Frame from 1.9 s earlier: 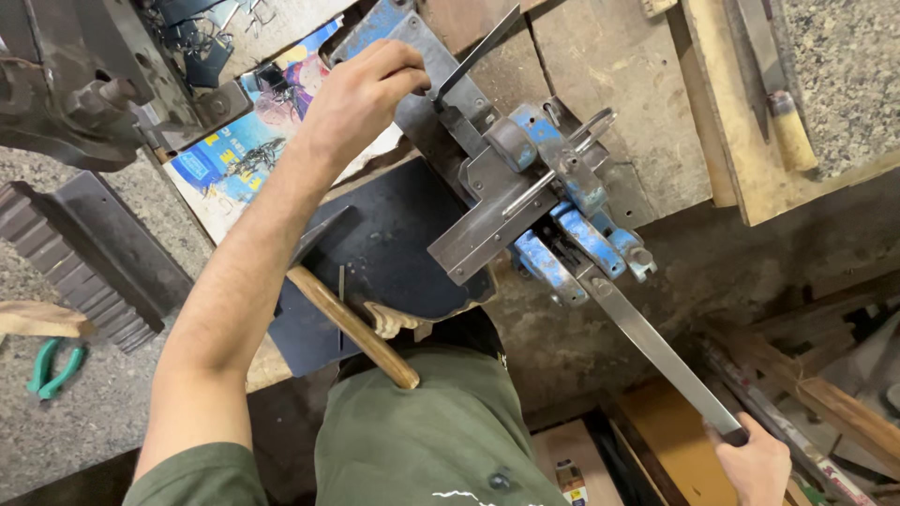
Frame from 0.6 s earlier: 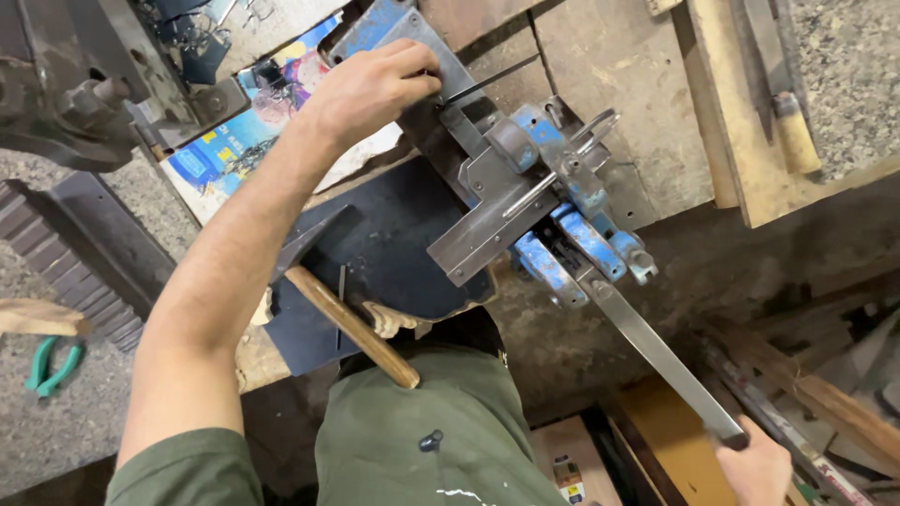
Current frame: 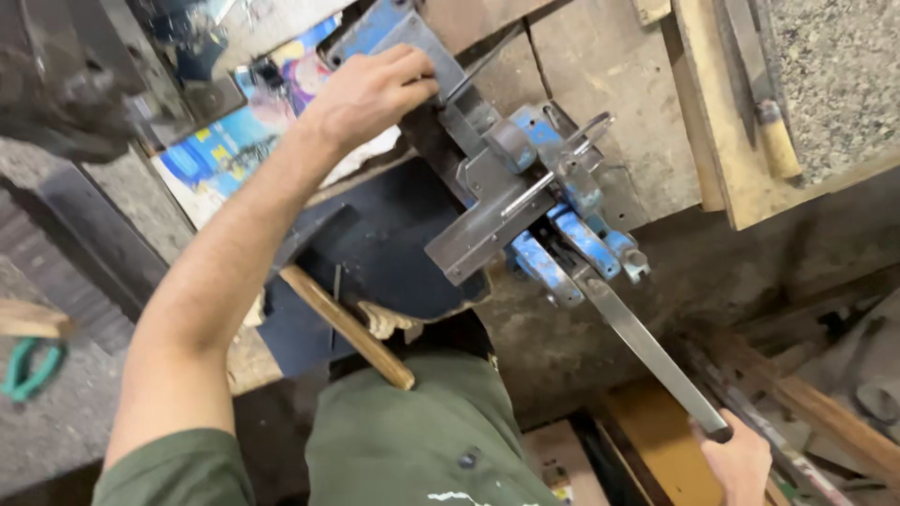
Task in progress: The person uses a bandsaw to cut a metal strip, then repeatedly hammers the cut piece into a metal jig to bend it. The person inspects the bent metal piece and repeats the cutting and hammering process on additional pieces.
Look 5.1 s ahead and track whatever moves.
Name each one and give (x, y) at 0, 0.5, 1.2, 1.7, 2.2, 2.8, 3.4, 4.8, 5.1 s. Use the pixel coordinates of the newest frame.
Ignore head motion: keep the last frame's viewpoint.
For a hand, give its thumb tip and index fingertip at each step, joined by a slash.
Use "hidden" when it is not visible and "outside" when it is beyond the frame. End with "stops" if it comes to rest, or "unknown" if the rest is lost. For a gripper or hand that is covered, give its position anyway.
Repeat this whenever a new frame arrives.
blue steel strip: (475, 67) (471, 66) (478, 48) (485, 63) (466, 94) (343, 212) (97, 392) outside outside
long steel lever of the blue bender: (650, 351) (636, 340) (660, 352) (684, 365) (700, 381) (665, 335) (651, 374) stops
small shaped wooden template: (255, 311) (255, 311) (255, 311) (255, 311) (255, 311) (255, 311) (259, 312) outside outside
left hand: (411, 101)/(427, 91) (410, 106)/(424, 98) (430, 100)/(438, 85) (431, 98)/(442, 84) (431, 98)/(444, 87) (344, 244)/(336, 201) (73, 425)/(75, 388) outside outside
right hand: (684, 412)/(704, 415) (665, 403)/(682, 402) (706, 435)/(732, 433) (730, 452)/(750, 431) (751, 460)/(781, 451) (663, 385)/(702, 387) (234, 352)/(234, 322) outside outside

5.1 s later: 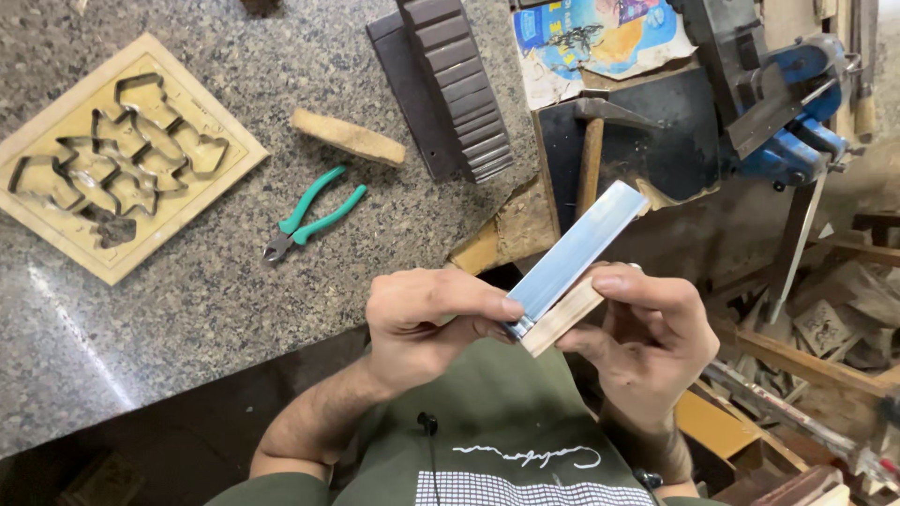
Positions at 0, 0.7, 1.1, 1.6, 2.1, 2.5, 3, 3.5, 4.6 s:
blue steel strip: (574, 256) (452, 188) (468, 165) (451, 154) (467, 158) (494, 154) (484, 150) (466, 154) (479, 146)
wooden-handled hammer: (589, 169) (589, 169) (589, 169) (596, 177) (628, 136) (632, 132) (624, 133) (649, 131) (590, 248)
small shaped wooden template: (562, 315) (547, 157) (557, 159) stops
thin metal rod: (626, 202) (626, 202) (626, 202) (626, 202) (626, 202) (605, 165) stops
left hand: (500, 321)/(507, 304) (439, 244)/(436, 211) (470, 216)/(449, 180) (465, 195)/(446, 165) (480, 195)/(460, 163) (516, 201)/(484, 169) (514, 194)/(476, 175) (482, 200)/(476, 193) (485, 196)/(477, 190)
right hand: (565, 330)/(609, 276) (549, 156)/(559, 133) (571, 191)/(575, 179) (583, 216)/(611, 162) (620, 190)/(643, 156) (613, 169)/(610, 163) (623, 160)/(643, 148) (658, 167)/(662, 161) (591, 294)/(616, 252)

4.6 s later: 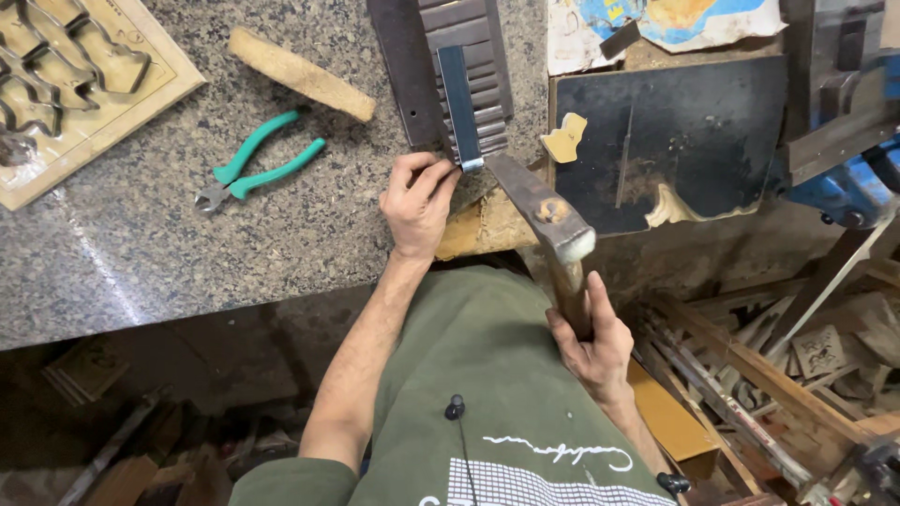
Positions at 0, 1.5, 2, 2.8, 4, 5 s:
wooden-handled hammer: (562, 260) (535, 246) (542, 258) (549, 299) (525, 266) (539, 300)
right hand: (551, 310)/(591, 272) (520, 311)/(559, 278) (524, 311)/(568, 281) (511, 321)/(547, 295) (511, 312)/(550, 289) (504, 317)/(533, 304)

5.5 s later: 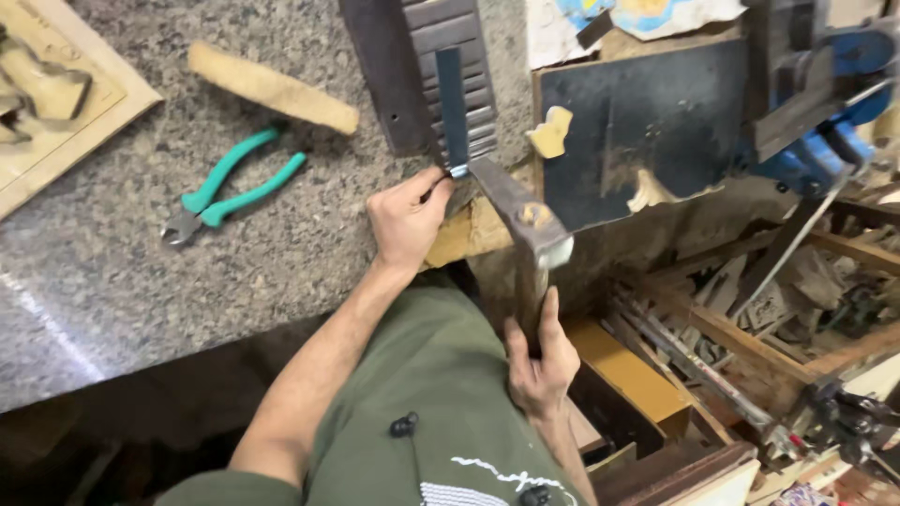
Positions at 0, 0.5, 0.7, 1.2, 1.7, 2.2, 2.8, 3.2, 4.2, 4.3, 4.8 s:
blue steel strip: (453, 111) (462, 103) (461, 109) (446, 118) (466, 120) (490, 149) (617, 167) (746, 233) (791, 248) (721, 202) (544, 173)
wooden-handled hammer: (532, 267) (534, 268) (559, 302) (520, 268) (619, 236) (726, 165) stops
small shaped wooden template: (550, 132) (550, 132) (550, 132) (550, 132) (550, 132) (550, 132) (657, 239) (654, 296) (648, 303) (614, 255) (573, 163)
left hand: (449, 169)/(444, 160) (450, 187)/(446, 176) (448, 178)/(444, 168) (449, 176)/(442, 174) (454, 198)/(452, 185) (492, 241)/(486, 221) (564, 267)/(576, 262) (650, 327)/(678, 323) (675, 351)/(717, 335) (614, 306)/(657, 288) (543, 244)/(546, 235)
right hand: (519, 326)/(558, 295) (517, 332)/(551, 304) (523, 324)/(558, 296) (513, 326)/(551, 288) (596, 297)/(640, 269) (626, 166)/(656, 131) (708, 257)/(737, 198) (729, 327)/(762, 262) (727, 336)/(782, 288) (677, 289)/(713, 243) (563, 240)/(570, 210)

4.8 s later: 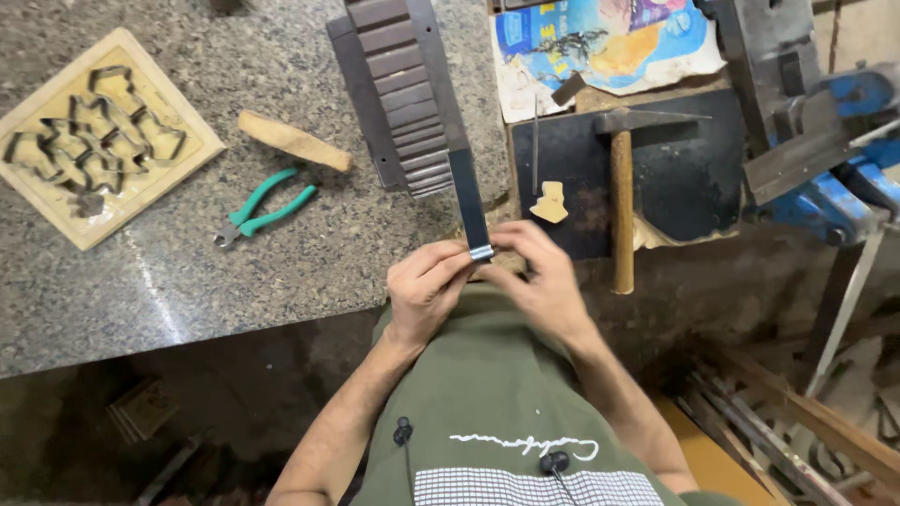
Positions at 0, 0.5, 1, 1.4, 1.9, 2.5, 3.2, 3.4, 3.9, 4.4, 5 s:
blue steel strip: (471, 205) (426, 207) (413, 162) (418, 160) (420, 160) (414, 162) (418, 162) (415, 160) (415, 166) (416, 157) (407, 171)
wooden-handled hammer: (622, 194) (622, 194) (628, 187) (580, 257) (502, 284) (503, 312) (478, 286) (473, 279) (502, 302) (480, 270) (566, 257)
left hand: (473, 263)/(468, 254) (431, 201)/(427, 189) (420, 159)/(398, 153) (429, 159)/(403, 150) (430, 162)/(409, 144) (423, 162)/(402, 144) (429, 163)/(408, 147) (428, 167)/(407, 151) (424, 165)/(403, 146) (430, 167)/(407, 150) (413, 168)/(404, 155)
right hand: (494, 262)/(500, 237) (466, 247)/(471, 224) (621, 229)/(648, 211) (560, 332)/(604, 294) (494, 351)/(520, 323) (484, 357)/(513, 339) (475, 352)/(494, 326) (477, 357)/(499, 325) (481, 345)/(508, 320) (476, 351)/(498, 319) (558, 318)/(588, 293)

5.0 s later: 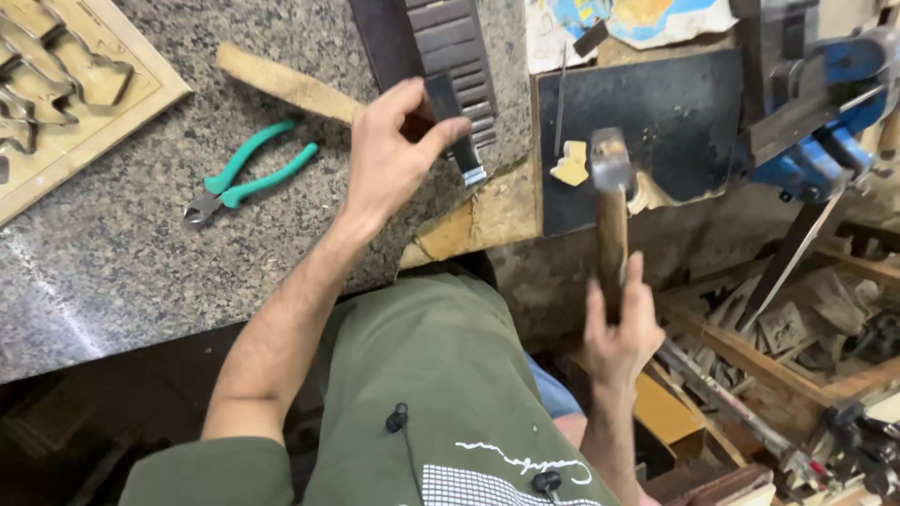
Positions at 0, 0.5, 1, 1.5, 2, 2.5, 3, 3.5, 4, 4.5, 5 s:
blue steel strip: (454, 129) (528, 192) (489, 169) (563, 165) (619, 192) (635, 180) (653, 153) (701, 164) (717, 165) (718, 148) (718, 143)
wooden-handled hammer: (610, 225) (648, 145) stops
small shaped wooden template: (570, 164) (570, 164) (567, 165) (586, 217) (606, 244) (607, 237) (594, 225) (593, 224) (598, 226) (595, 213) (599, 209)
left hand: (464, 125)/(450, 109) (527, 191)/(519, 174) (521, 195)/(525, 156) (571, 218)/(575, 168) (626, 252)/(623, 196) (631, 246)/(626, 193) (601, 253)/(610, 225) (632, 273)/(634, 210) (641, 275)/(646, 215) (642, 249)/(638, 194) (640, 243)/(638, 189)
right hand: (597, 289)/(637, 262) (566, 262)/(582, 221) (594, 186)/(610, 152) (613, 270)/(659, 183) (643, 301)/(719, 202) (638, 295)/(720, 202) (668, 266)/(697, 188) (656, 255)/(694, 216) (661, 259)/(706, 220) (661, 234)/(694, 200) (667, 228)/(701, 195)

